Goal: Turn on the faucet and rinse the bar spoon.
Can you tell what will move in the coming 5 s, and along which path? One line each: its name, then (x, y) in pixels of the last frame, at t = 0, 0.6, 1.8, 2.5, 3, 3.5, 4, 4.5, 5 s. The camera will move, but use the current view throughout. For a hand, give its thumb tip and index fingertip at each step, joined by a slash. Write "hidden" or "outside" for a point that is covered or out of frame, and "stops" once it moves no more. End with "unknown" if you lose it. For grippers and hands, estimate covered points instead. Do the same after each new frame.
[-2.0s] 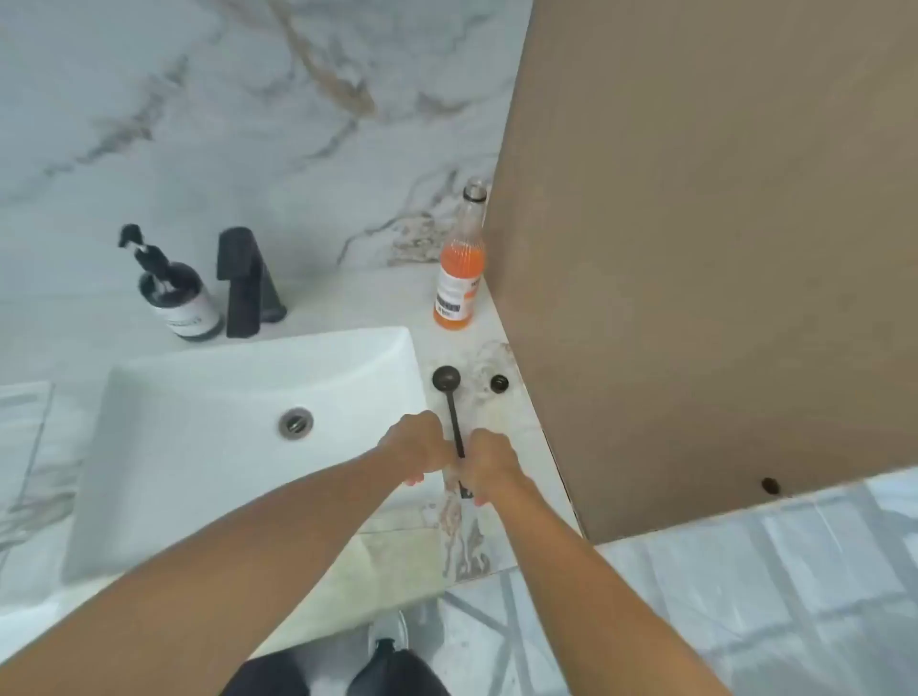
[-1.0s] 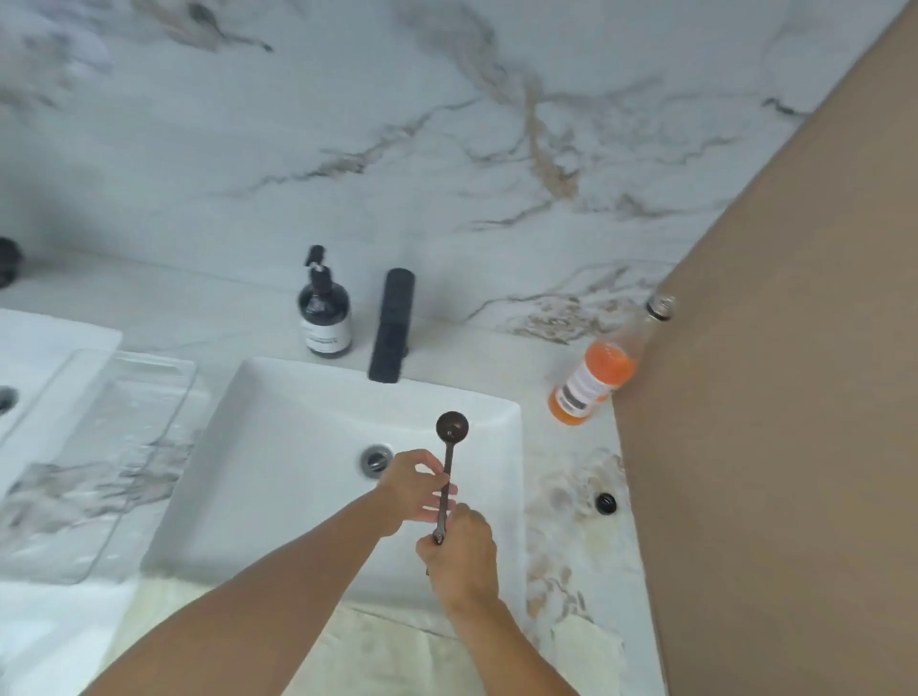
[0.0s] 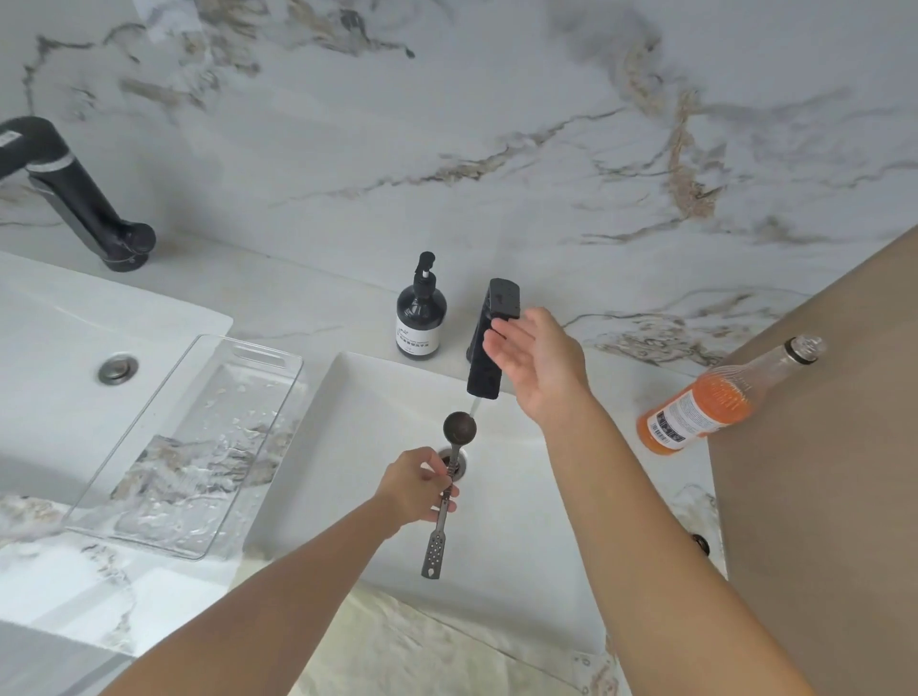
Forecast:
dark metal bar spoon: (446, 495) (460, 491) (538, 420) (532, 414) (524, 385) (501, 377) (509, 373) (526, 419) (515, 401)
left hand: (441, 482)/(441, 481) (478, 432)/(468, 453) (481, 421)/(482, 430) (476, 423)/(479, 439) (488, 427)/(486, 447) (482, 444)/(468, 452) (494, 431)/(479, 440) (475, 413)/(486, 418) (460, 420)/(471, 424)
right hand: (519, 318)/(507, 324) (471, 417)/(469, 430) (503, 397)/(522, 419) (502, 393)/(518, 411) (527, 383)/(519, 380) (503, 365)/(486, 371) (498, 388)/(484, 397) (502, 413)/(489, 415) (501, 417)/(517, 403)

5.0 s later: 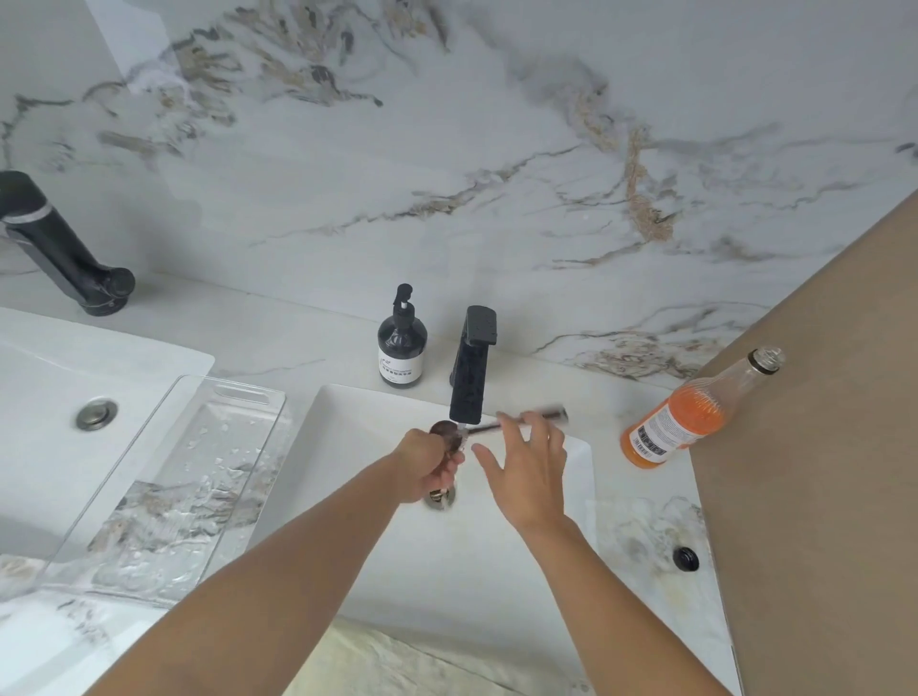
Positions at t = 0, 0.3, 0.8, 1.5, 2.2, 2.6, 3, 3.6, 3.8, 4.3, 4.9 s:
dark metal bar spoon: (498, 425) (485, 442) (446, 443) (423, 461) (413, 463) (405, 458) (434, 460) (477, 434) (498, 423) (526, 435) (524, 448)
left hand: (445, 446)/(456, 450) (449, 471)/(459, 479) (399, 496)/(418, 489) (371, 508)/(386, 504) (357, 498)/(375, 479) (331, 515)/(360, 457) (386, 483)/(392, 479) (431, 442)/(436, 444) (450, 429)/(456, 432) (463, 429)/(472, 432) (483, 337)/(467, 357)
right hand: (485, 441)/(500, 426) (451, 457)/(437, 470) (431, 444)/(423, 448) (477, 421)/(472, 420) (474, 430)/(475, 435) (465, 449)/(474, 434) (453, 430)/(447, 435) (477, 424)/(478, 425) (473, 429)/(472, 427) (507, 435)/(509, 437) (501, 448)/(504, 446)

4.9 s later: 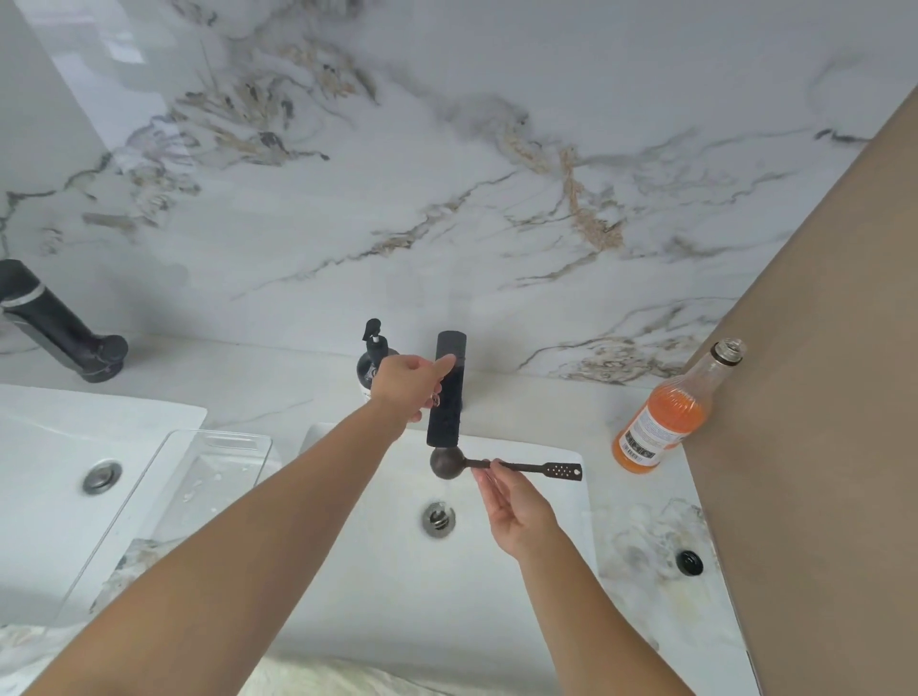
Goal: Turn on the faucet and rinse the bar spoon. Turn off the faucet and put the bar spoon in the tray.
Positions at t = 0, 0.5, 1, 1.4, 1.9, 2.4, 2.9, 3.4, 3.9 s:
dark metal bar spoon: (508, 466) (498, 528) (456, 555) (428, 569) (403, 578) (290, 571) (129, 514) (175, 551) (174, 557)
left hand: (451, 361)/(436, 383) (454, 499)/(451, 534) (407, 515)/(396, 531) (330, 466)/(374, 509) (306, 482)/(356, 512) (265, 508)/(265, 488) (139, 440)/(150, 436) (187, 486)/(190, 486) (186, 512)/(186, 517)
right hand: (485, 469)/(487, 467) (470, 526)/(469, 525) (497, 555)/(498, 558) (449, 599)/(453, 604) (424, 608)/(430, 619) (299, 609)/(288, 633) (119, 535)/(108, 550) (178, 573)/(155, 581) (168, 578)/(147, 586)

